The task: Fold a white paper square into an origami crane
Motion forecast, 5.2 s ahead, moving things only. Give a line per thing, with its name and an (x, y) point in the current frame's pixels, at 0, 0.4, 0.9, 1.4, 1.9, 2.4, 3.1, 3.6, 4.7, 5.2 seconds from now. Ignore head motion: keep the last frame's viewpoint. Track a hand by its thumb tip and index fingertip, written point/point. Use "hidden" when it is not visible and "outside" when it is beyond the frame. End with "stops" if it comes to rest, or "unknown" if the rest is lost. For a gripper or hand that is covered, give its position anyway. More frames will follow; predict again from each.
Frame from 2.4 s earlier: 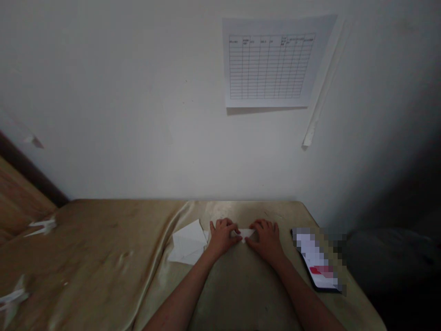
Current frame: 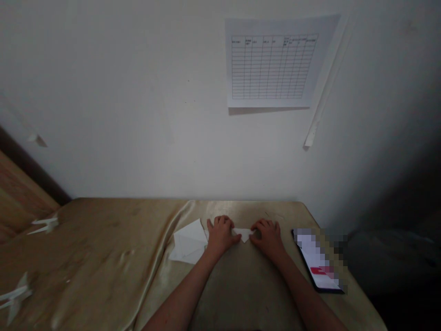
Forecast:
small folded white paper: (245, 234) (243, 233) (243, 234) (244, 234) (244, 234) (244, 235) (245, 240) (245, 224) (246, 229) (247, 230)
left hand: (239, 236)/(234, 228) (243, 242)/(234, 228) (240, 242)/(233, 229) (236, 235)/(233, 228) (231, 229)/(233, 225) (234, 231)/(234, 226) (236, 233)/(237, 231) (242, 233)/(244, 228) (245, 234)/(245, 227) (245, 234)/(245, 227)

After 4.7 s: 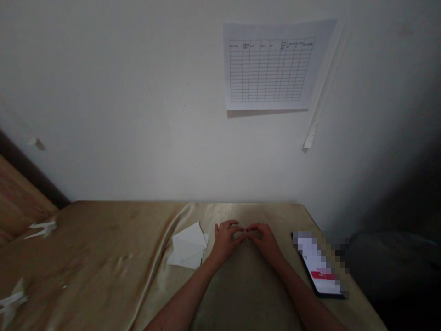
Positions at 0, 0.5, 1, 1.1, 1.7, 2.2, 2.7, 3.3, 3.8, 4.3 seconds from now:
small folded white paper: (246, 233) (247, 234) (248, 236) (248, 237) (248, 242) stops
left hand: (244, 237)/(244, 231) (245, 238)/(244, 230) (244, 240)/(244, 231) (244, 241)/(244, 231) (240, 245)/(244, 236) (244, 244)/(247, 237) stops
right hand: (248, 235)/(248, 231) (249, 235)/(248, 232) (252, 234)/(249, 227) (253, 235)/(249, 226) (256, 242)/(247, 236) (253, 242)/(248, 241) (255, 239)/(251, 236) (256, 240)/(252, 237) (252, 239)/(249, 235) (248, 237)/(248, 233)

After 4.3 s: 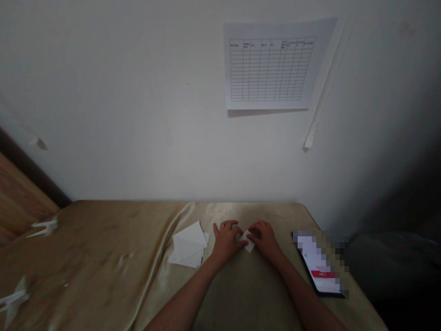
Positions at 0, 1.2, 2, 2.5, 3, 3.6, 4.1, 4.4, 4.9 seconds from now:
right hand: (249, 235)/(248, 231) (252, 231)/(251, 231) (252, 234)/(252, 234) (255, 235)/(253, 233) (255, 235)/(254, 233) (255, 234)/(255, 233) (253, 237)/(250, 235) (252, 239)/(249, 235) (255, 239)/(255, 241)

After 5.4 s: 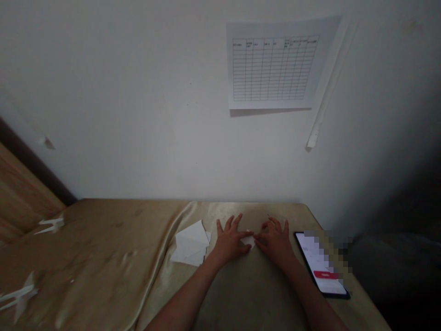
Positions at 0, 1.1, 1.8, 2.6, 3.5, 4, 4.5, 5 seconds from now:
left hand: (251, 250)/(252, 231) (251, 249)/(250, 232) (246, 252)/(245, 239) (243, 244)/(243, 233) (243, 251)/(243, 244) (243, 238)/(248, 228) (242, 234)/(244, 229) (242, 228)/(244, 221)
right hand: (258, 240)/(256, 239) (256, 240)/(252, 235) (253, 242)/(253, 236) (253, 243)/(253, 236) (254, 242)/(253, 236) (253, 243)/(253, 236) (255, 239)/(253, 234) (260, 230)/(259, 231)

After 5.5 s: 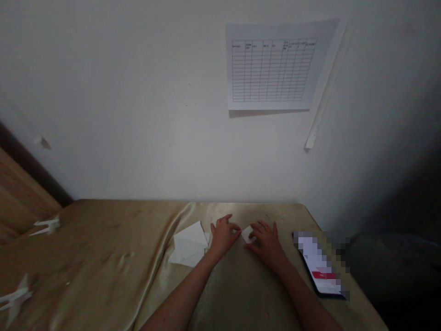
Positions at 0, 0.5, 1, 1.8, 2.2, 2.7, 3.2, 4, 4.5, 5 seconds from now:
left hand: (239, 232)/(240, 230) (248, 243)/(246, 235) (243, 240)/(246, 232) (247, 239)/(248, 229) (245, 237)/(247, 229) (246, 237)/(248, 229) (245, 242)/(244, 240) (250, 246)/(246, 233) (246, 241)/(245, 234) (245, 240)/(244, 233)
right hand: (249, 242)/(250, 240) (258, 239)/(248, 234) (258, 236)/(251, 232) (257, 238)/(254, 232) (256, 236)/(259, 236) (255, 238)/(252, 230) (256, 238)/(253, 230) (256, 235)/(254, 230) stops

